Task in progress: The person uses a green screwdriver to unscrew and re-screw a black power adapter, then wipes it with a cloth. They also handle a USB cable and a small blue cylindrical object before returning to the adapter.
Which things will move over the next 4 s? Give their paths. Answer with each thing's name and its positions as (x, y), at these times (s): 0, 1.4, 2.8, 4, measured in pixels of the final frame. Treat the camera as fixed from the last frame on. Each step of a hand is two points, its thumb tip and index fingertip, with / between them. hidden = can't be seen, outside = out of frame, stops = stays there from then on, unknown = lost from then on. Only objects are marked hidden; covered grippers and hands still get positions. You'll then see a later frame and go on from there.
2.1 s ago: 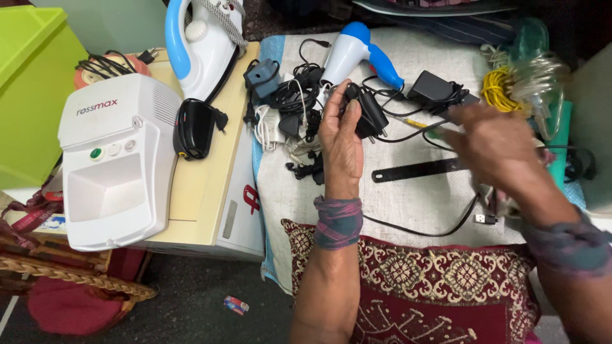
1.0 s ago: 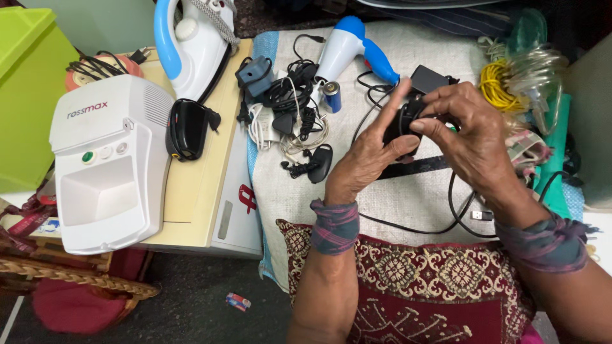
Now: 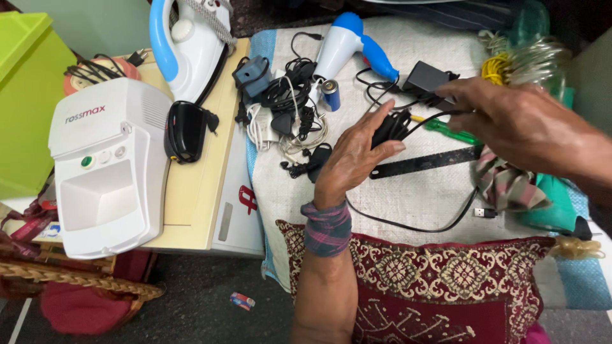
small black charger with cable: (390, 129) (384, 108) (412, 115) (407, 121)
left hand: (408, 146)/(392, 100) (383, 111)/(371, 84) (406, 119)/(401, 80) (393, 113)/(407, 87)
right hand: (461, 121)/(445, 101) (406, 148)/(408, 142) (433, 107)/(442, 93) (442, 107)/(437, 110)

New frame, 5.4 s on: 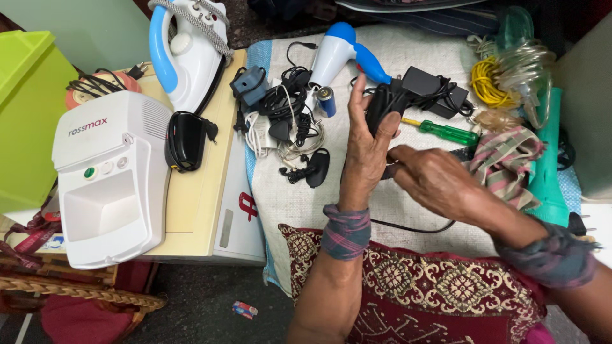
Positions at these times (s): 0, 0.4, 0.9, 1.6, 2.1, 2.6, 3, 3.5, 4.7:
small black charger with cable: (384, 109) (395, 123) (393, 115) (386, 113) (395, 116) (397, 114) (391, 115) (393, 112) (400, 112)
left hand: (394, 116)/(365, 81) (392, 126)/(399, 94) (392, 117)/(383, 87) (385, 116)/(375, 87) (395, 119)/(386, 86) (402, 121)/(394, 88) (402, 123)/(384, 88) (400, 121)/(388, 92) (381, 114)/(390, 90)
right hand: (399, 172)/(396, 163) (413, 133)/(415, 120) (409, 122)/(419, 115) (408, 126)/(403, 131) (406, 134)/(415, 139) (414, 124)/(418, 126) (411, 126)/(412, 122) (414, 126)/(416, 119) (392, 131)/(423, 83)

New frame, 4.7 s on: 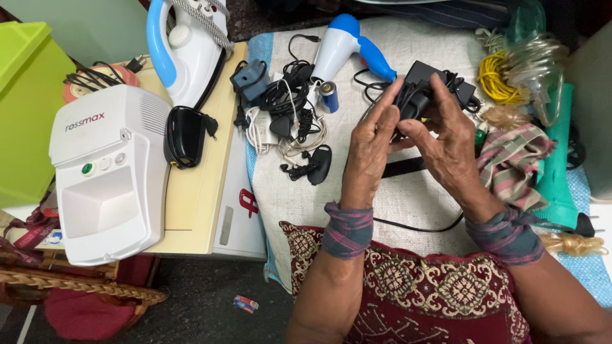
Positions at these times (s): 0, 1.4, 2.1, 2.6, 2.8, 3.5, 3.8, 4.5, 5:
small black charger with cable: (409, 105) (315, 65) stops
black laptop power adapter: (438, 85) (438, 85) (438, 85) (438, 85) (438, 85) (438, 85) (445, 86) (446, 68) (451, 101)
blue and white hair dryer: (344, 45) (344, 45) (344, 45) (344, 45) (344, 45) (351, 41) (361, 44) (365, 50) (365, 50)
left hand: (391, 108)/(401, 82) (306, 109)/(305, 100) (412, 142)/(403, 118) (388, 133)/(377, 118) (396, 135)/(392, 121) (424, 153)/(437, 145) (463, 215)/(476, 215) (377, 140)/(391, 140) (364, 110)/(350, 99)
right hand: (401, 126)/(435, 75) (328, 41)/(334, 29) (453, 116)/(462, 106) (452, 143)/(456, 128) (444, 128)/(450, 111) (443, 125)/(435, 108) (416, 119)/(408, 102) (494, 71)/(491, 64) (509, 64)/(512, 55)

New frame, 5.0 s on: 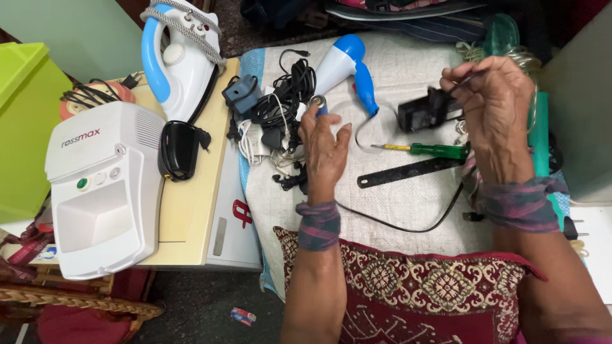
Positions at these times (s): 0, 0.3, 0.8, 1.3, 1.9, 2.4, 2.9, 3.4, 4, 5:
black laptop power adapter: (427, 112) (429, 151) (450, 208) (420, 179) (378, 141) (384, 143) (381, 154) (319, 127) (353, 125) (343, 123)
left hand: (347, 122)/(333, 112) (364, 122)/(389, 114) (450, 184)/(449, 142) (427, 189)/(409, 119) (374, 136)/(357, 103) (397, 140)/(362, 107) (378, 162)/(379, 114) (302, 123)/(332, 97) (340, 122)/(362, 102) (314, 118)/(360, 106)
right hand: (477, 76)/(478, 69) (521, 71)/(505, 88) (570, 49)/(552, 65) unknown

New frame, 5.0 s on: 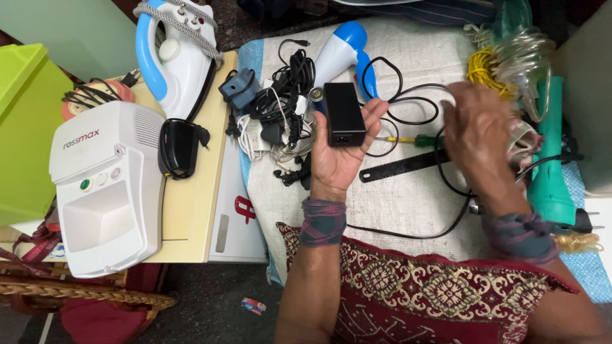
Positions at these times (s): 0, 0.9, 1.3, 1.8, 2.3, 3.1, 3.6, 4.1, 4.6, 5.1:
black laptop power adapter: (343, 114) (360, 109) (322, 102) (335, 106) (352, 115) (352, 118) (352, 121) (358, 125) stops
green screwdriver: (421, 140) (421, 140) (421, 140) (506, 99) (439, 119) (419, 131) (407, 138) (419, 131) (440, 131) (453, 131)
left hand: (312, 111)/(360, 96) (355, 116)/(352, 96) (321, 115)/(315, 91) (330, 116)/(328, 90) (333, 114)/(342, 109) (336, 115)/(347, 111) (337, 116)/(355, 111) (350, 119)/(353, 114) stops
right hand: (439, 107)/(446, 89) (418, 120)/(409, 115) (462, 129)/(458, 123) (501, 116)/(520, 96) (466, 139)/(502, 122) (430, 145)/(448, 121) (403, 149)/(425, 125) (413, 135)/(432, 124) (428, 134)/(445, 123) (441, 129)/(450, 120)

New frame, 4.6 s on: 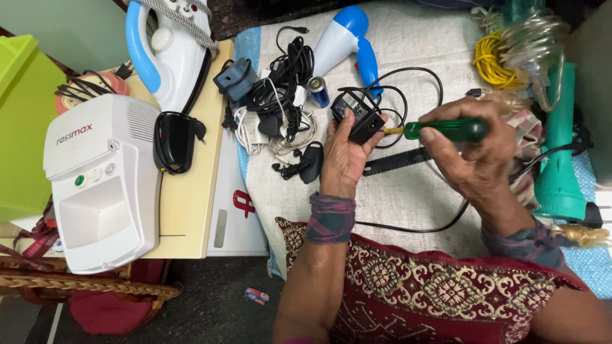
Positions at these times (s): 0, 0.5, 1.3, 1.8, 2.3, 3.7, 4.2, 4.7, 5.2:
green screwdriver: (438, 130) (452, 130) (424, 143) (420, 142) (435, 130) (435, 137) (411, 138) (432, 146) (412, 143)
left hand: (348, 111)/(348, 107) (347, 110)/(347, 106) (347, 109)/(352, 107) (347, 109)/(352, 108) (343, 111)/(338, 108) (336, 113)/(338, 107) (335, 110)/(335, 103) (349, 112)/(350, 104) (344, 110)/(352, 102)
right hand: (428, 126)/(446, 114) (441, 121)/(451, 111) (420, 139)/(436, 127) (407, 137)/(432, 122) (421, 130)/(442, 113) (414, 138)/(421, 127) (396, 142)/(412, 122) (422, 146)/(436, 132) (401, 146)/(416, 130)

